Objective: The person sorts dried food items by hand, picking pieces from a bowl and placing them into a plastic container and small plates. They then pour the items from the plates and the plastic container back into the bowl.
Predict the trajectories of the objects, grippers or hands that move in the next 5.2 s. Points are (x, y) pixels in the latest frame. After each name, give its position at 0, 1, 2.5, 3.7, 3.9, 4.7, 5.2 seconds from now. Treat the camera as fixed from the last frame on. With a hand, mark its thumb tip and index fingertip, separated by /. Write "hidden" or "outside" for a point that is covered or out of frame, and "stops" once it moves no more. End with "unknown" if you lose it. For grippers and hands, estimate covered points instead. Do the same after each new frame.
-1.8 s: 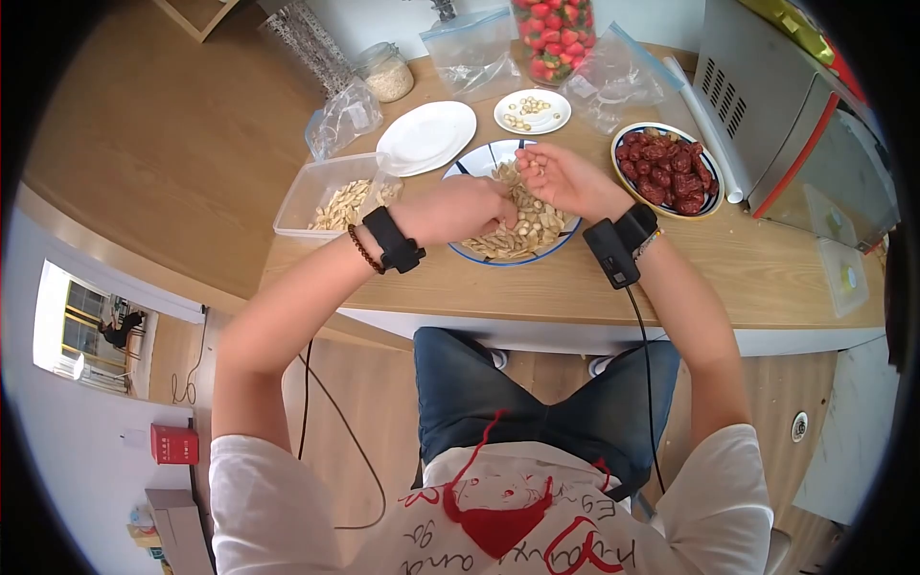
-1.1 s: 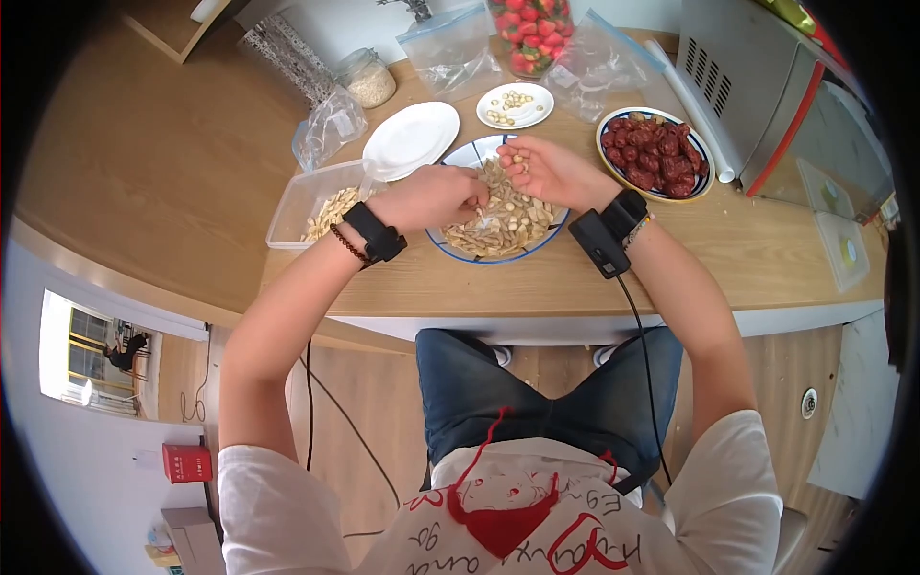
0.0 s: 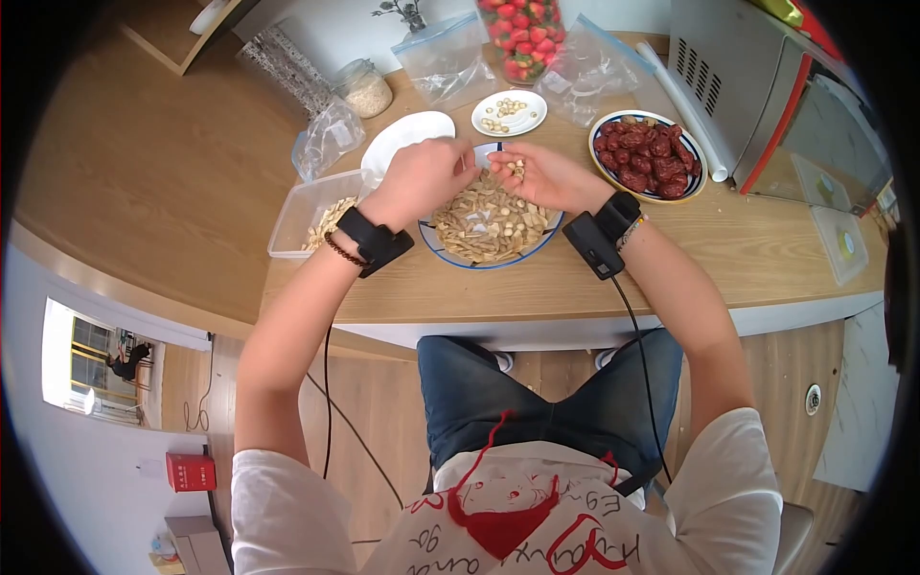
handful of pale round seeds: (515, 170) (516, 167) (529, 167) (551, 138) (559, 136) hidden hidden
left hand: (469, 172)/(464, 161) (499, 184)/(487, 170) (500, 164)/(487, 146) (509, 195)/(505, 186) (522, 202)/(520, 193) (500, 130)/(492, 100) (413, 135)/(423, 125)
right hand: (505, 144)/(489, 159) (510, 138)/(493, 152) (511, 137)/(500, 145) (535, 112)/(536, 119) (540, 111)/(547, 122) (528, 120)/(518, 124) (546, 112)/(568, 129)

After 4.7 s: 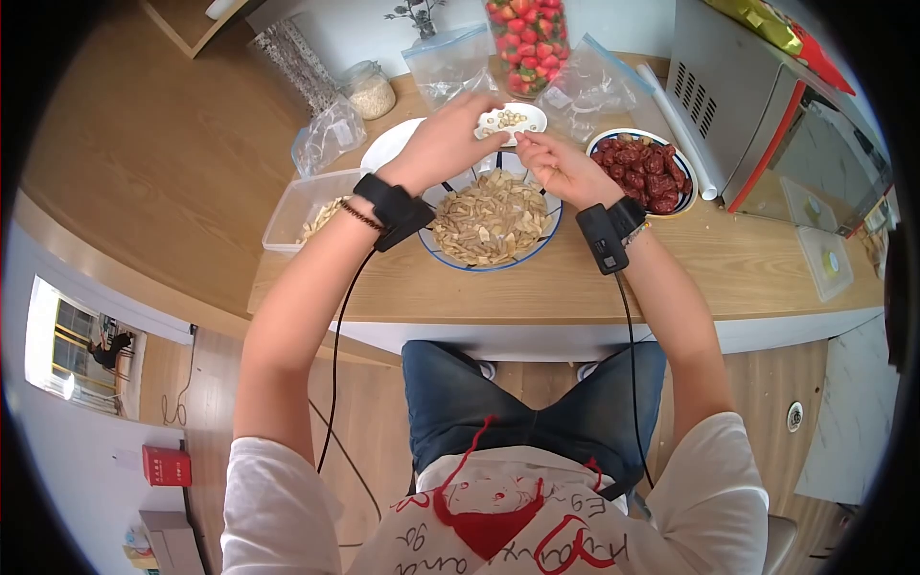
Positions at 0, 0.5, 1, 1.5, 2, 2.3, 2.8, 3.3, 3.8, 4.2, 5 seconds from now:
left hand: (505, 139)/(499, 109) (419, 137)/(429, 128) (384, 155)/(403, 139) (379, 157)/(400, 141) (385, 158)/(402, 143) stops
right hand: (530, 131)/(521, 134) (548, 125)/(567, 142) (544, 105)/(557, 117) (499, 96)/(515, 100) (490, 107)/(510, 111) (483, 89)/(497, 95) (467, 217)/(450, 199) (479, 211)/(479, 203) (481, 191)/(489, 193) (461, 198)/(467, 191) (450, 209)/(460, 195)

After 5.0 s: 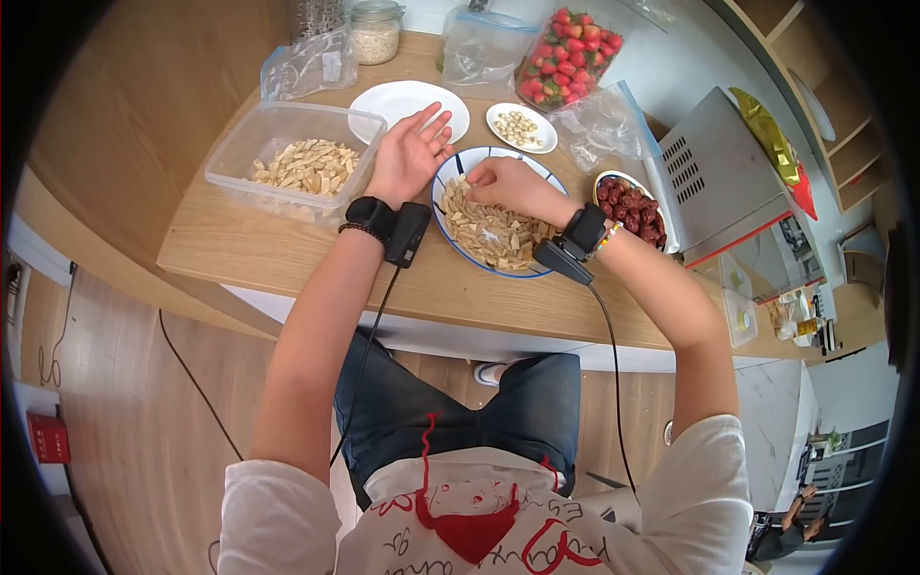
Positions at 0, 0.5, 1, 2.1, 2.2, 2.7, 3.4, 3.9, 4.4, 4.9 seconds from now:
handful of pale dried root slices: (469, 185) (470, 182) (517, 172) (477, 187) (472, 187) (503, 170) (395, 98) hidden hidden hidden
right hand: (471, 197)/(477, 184) (473, 190)/(481, 187) (515, 146)/(508, 160) (480, 197)/(476, 186) (477, 196)/(474, 186) (498, 155)/(487, 165) (375, 70)/(363, 94) (409, 76)/(406, 93) (469, 203)/(471, 190) (506, 183)/(501, 182)

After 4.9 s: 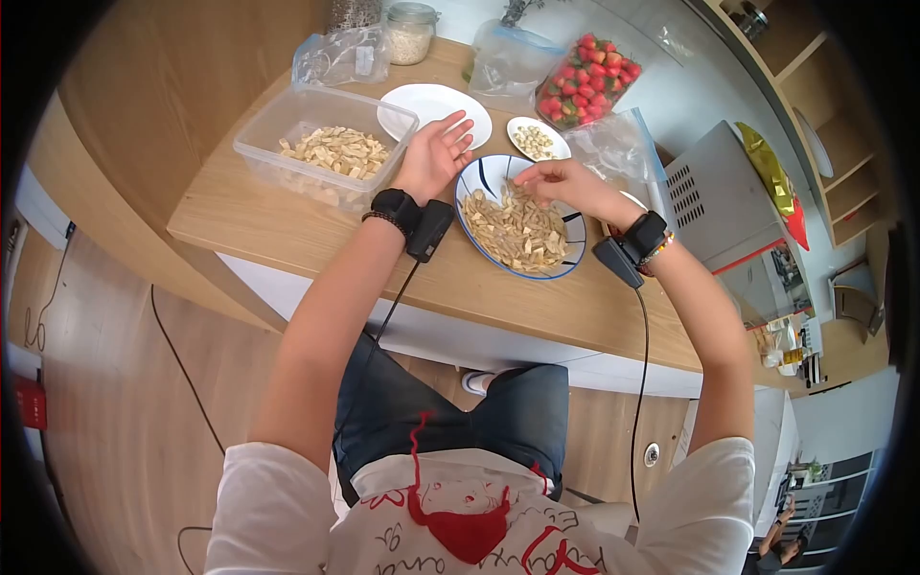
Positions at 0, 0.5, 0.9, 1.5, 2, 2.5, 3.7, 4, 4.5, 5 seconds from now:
handful of pale dried root slices: hidden hidden hidden hidden hidden hidden hidden (510, 215) (520, 211) (533, 211)
right hand: (528, 190)/(522, 189) (507, 212)/(500, 193) (508, 203)/(502, 194) (525, 175)/(512, 183) (448, 109)/(432, 116) (498, 180)/(490, 170) (503, 224)/(499, 214) (516, 213)/(515, 209) (528, 209)/(525, 202) (538, 213)/(530, 206)

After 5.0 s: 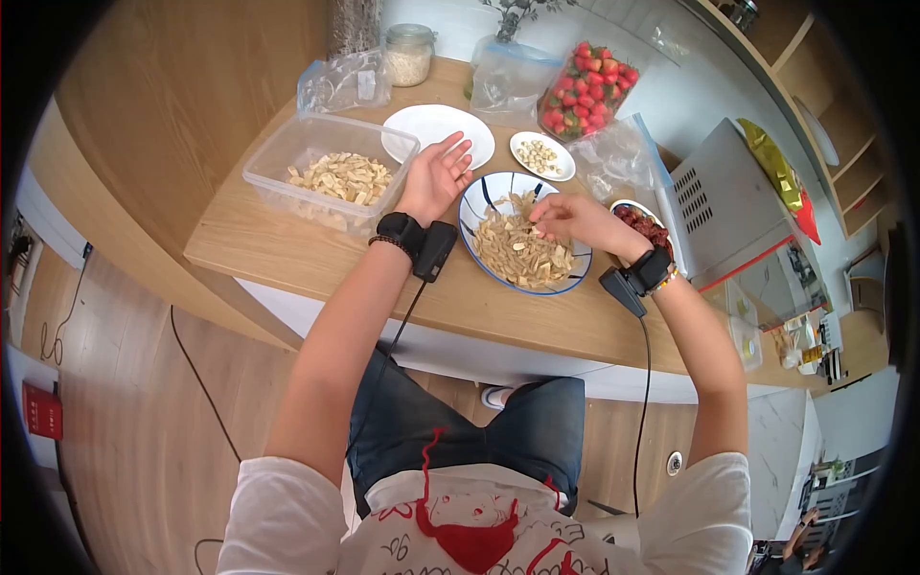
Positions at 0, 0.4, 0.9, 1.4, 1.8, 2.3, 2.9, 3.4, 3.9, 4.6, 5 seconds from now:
handful of pale dried root slices: (536, 227) (515, 245) (510, 245) (522, 236) (530, 247) (540, 261) (543, 265) (545, 269) (549, 269) stops
right hand: (540, 229)/(533, 222) (523, 255)/(523, 242) (514, 249)/(516, 241) (522, 227)/(514, 234) (547, 235)/(539, 244) (547, 264)/(545, 256) (553, 251)/(555, 252) (548, 275)/(552, 268) (578, 201)/(580, 215) (560, 273)/(563, 268) (556, 281)/(566, 274)

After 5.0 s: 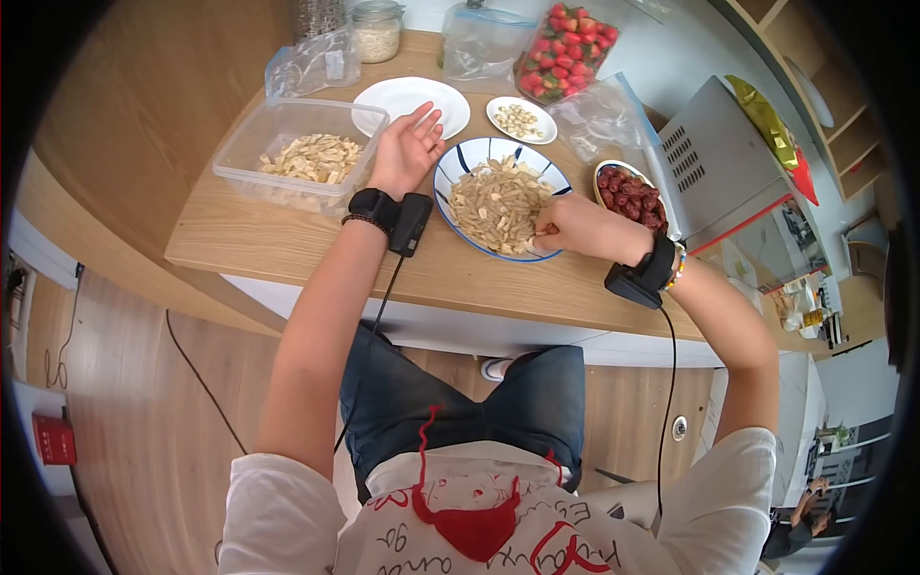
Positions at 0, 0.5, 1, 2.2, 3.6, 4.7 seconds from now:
handful of pale dried root slices: (539, 233) (545, 206) (554, 184) hidden hidden hidden
left hand: (417, 114)/(433, 105) (416, 113)/(433, 106) (417, 114)/(434, 106) (407, 113)/(432, 110) (519, 163)/(523, 161) (533, 166)/(531, 163)
right hand: (541, 247)/(551, 238) (543, 196)/(547, 208) (556, 168)/(539, 177) (344, 84)/(341, 102) (559, 151)/(538, 171) (565, 146)/(534, 155)

